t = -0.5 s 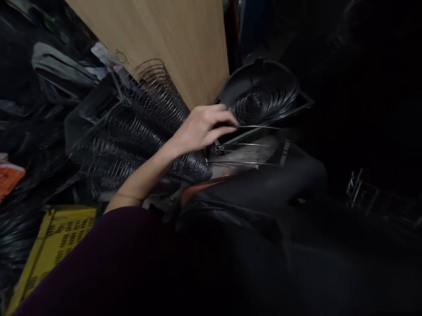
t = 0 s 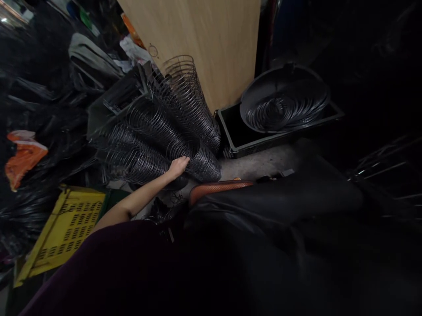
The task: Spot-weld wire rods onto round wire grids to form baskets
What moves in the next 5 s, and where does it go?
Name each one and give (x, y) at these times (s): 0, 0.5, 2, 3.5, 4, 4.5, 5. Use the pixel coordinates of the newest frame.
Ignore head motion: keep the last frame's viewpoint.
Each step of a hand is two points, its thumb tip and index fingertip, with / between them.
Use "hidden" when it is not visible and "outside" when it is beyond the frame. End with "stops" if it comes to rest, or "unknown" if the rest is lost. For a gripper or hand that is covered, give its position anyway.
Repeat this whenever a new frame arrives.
round wire grid basket: hidden (349, 220) (416, 244) (418, 242) (418, 242) (418, 242) (401, 243)
thin wire ring: hidden hidden hidden hidden (281, 105) (284, 96) outside
left hand: (186, 164)/(189, 164) (330, 175)/(335, 164) outside (333, 119)/(334, 118) (286, 114)/(282, 114) (286, 80)/(282, 80) outside

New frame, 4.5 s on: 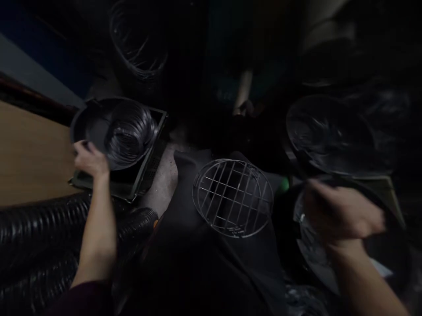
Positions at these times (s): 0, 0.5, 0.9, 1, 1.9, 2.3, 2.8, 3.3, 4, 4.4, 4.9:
round wire grid basket: (233, 197) (234, 197) (230, 191) (231, 191) (230, 186) (234, 183) (231, 185) (231, 186) (231, 185) (232, 183) (217, 175)
thin wire ring: (109, 149) (227, 192) (234, 196) (234, 195) (231, 190) (233, 189) (230, 191) (233, 193) (232, 192) (231, 190) (224, 182)
left hand: (89, 141)/(89, 141) (208, 152)/(209, 151) (225, 166)/(227, 158) (224, 166)/(227, 157) (212, 164)/(217, 156) (211, 165)/(215, 159) (207, 161)/(211, 155) (215, 168)/(216, 156) (216, 165)/(220, 156) (217, 165)/(220, 156) (219, 155)/(219, 143)

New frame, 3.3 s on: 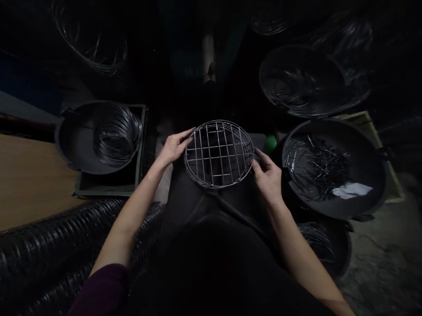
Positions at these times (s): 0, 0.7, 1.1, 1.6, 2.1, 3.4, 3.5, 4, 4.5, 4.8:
round wire grid basket: (219, 154) (220, 153) (221, 149) (201, 148) (213, 127) (213, 120) (214, 116) (216, 110) (213, 108) (213, 103)
thin wire ring: (219, 155) (219, 156) (218, 155) (210, 150) (228, 130) hidden hidden hidden hidden hidden
short metal rod: hidden hidden hidden (309, 164) (303, 163) (215, 118) (215, 114) (217, 101) (216, 96) (227, 93)
left hand: (196, 136)/(196, 128) (198, 135)/(201, 127) (199, 135)/(201, 128) (196, 123)/(197, 116) (213, 149)/(211, 99) (204, 129)/(203, 96) (202, 127)/(203, 92) (203, 117)/(203, 79) (206, 113)/(200, 80) (205, 107)/(200, 72)
right hand: (250, 158)/(250, 148) (249, 164)/(248, 157) (224, 184)/(246, 165) (307, 162)/(304, 160) (302, 152)/(300, 157) (219, 126)/(209, 119) (219, 123)/(210, 117) (221, 110)/(213, 105) (219, 106)/(210, 101) (230, 93)/(231, 95)

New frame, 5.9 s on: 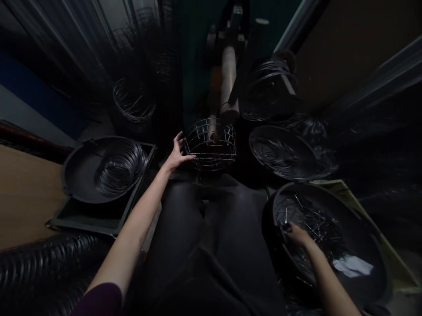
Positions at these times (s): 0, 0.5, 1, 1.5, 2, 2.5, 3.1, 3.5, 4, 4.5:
round wire grid basket: (210, 146) (202, 155) (211, 166) (212, 169) (216, 170) (215, 159) (213, 158) (211, 151) (209, 145) (205, 154)
short metal rod: (286, 222) (286, 234) (285, 203) (246, 206) (217, 178) (216, 162) (222, 158) (223, 148) hidden hidden
left hand: (195, 158)/(181, 133) (192, 167)/(174, 136) (203, 178)/(200, 152) (206, 179)/(205, 158) (209, 183)/(210, 161) (209, 168)/(209, 147) (209, 161)/(208, 140) (209, 152)/(207, 131) (196, 158)/(188, 128) (191, 163)/(178, 136)
right hand: (283, 225)/(282, 222) (288, 239)/(286, 241) (275, 207)/(279, 206) (247, 206)/(245, 202) (217, 184)/(213, 173) (219, 166)/(213, 161) (223, 159)/(222, 156) (224, 148)/(223, 148) (273, 197)/(274, 196) (287, 235)/(289, 238)

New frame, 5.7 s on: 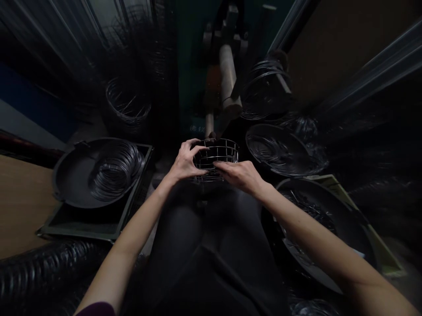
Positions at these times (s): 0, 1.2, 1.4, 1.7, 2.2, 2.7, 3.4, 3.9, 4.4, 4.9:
round wire grid basket: (214, 160) (211, 152) (209, 150) (208, 144) (207, 146) (211, 162) (217, 161) (216, 157) (212, 158) (210, 149)
short metal rod: (216, 164) (223, 147) (225, 144) (227, 140) hidden hidden hidden hidden hidden hidden
short metal rod: hidden hidden hidden hidden (285, 238) (264, 193) (236, 172) (216, 159) (220, 154) (224, 144)
left hand: (206, 171)/(207, 150) (209, 154)/(207, 133) (208, 151)/(206, 130) (208, 147)/(203, 116) (193, 157)/(177, 131) (203, 173)/(202, 148) (209, 171)/(209, 151) (208, 165)/(209, 144) (209, 160)/(207, 140) (208, 148)/(205, 129)
right hand: (218, 170)/(213, 165) (225, 148)/(223, 149) (225, 146)/(225, 145) (234, 147)/(234, 146) (281, 241)/(282, 242) (264, 204)/(263, 198) unknown

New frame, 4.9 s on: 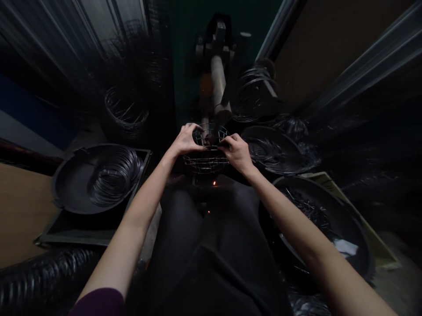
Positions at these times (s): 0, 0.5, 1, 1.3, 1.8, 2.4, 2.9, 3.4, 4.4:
round wire grid basket: (207, 150) (208, 148) (205, 147) (208, 148) (202, 161) (213, 164) (211, 157) (210, 158) (205, 146)
short metal rod: hidden hidden (284, 231) (284, 233) (261, 189) (212, 167) (212, 158) (218, 156) hidden
left hand: (204, 150)/(201, 132) (205, 145)/(200, 128) (190, 160)/(178, 138) (189, 159)/(177, 137) (196, 171)/(187, 144) (206, 174)/(206, 154) (206, 166)/(205, 147) (206, 160)/(204, 141) (187, 131)/(189, 131)
right hand: (220, 146)/(219, 145) (223, 144)/(223, 142) (280, 233)/(280, 233) (283, 238)/(281, 237) (262, 191)/(263, 185) (214, 174)/(209, 166) (216, 165)/(209, 159) (218, 157)/(217, 155) unknown

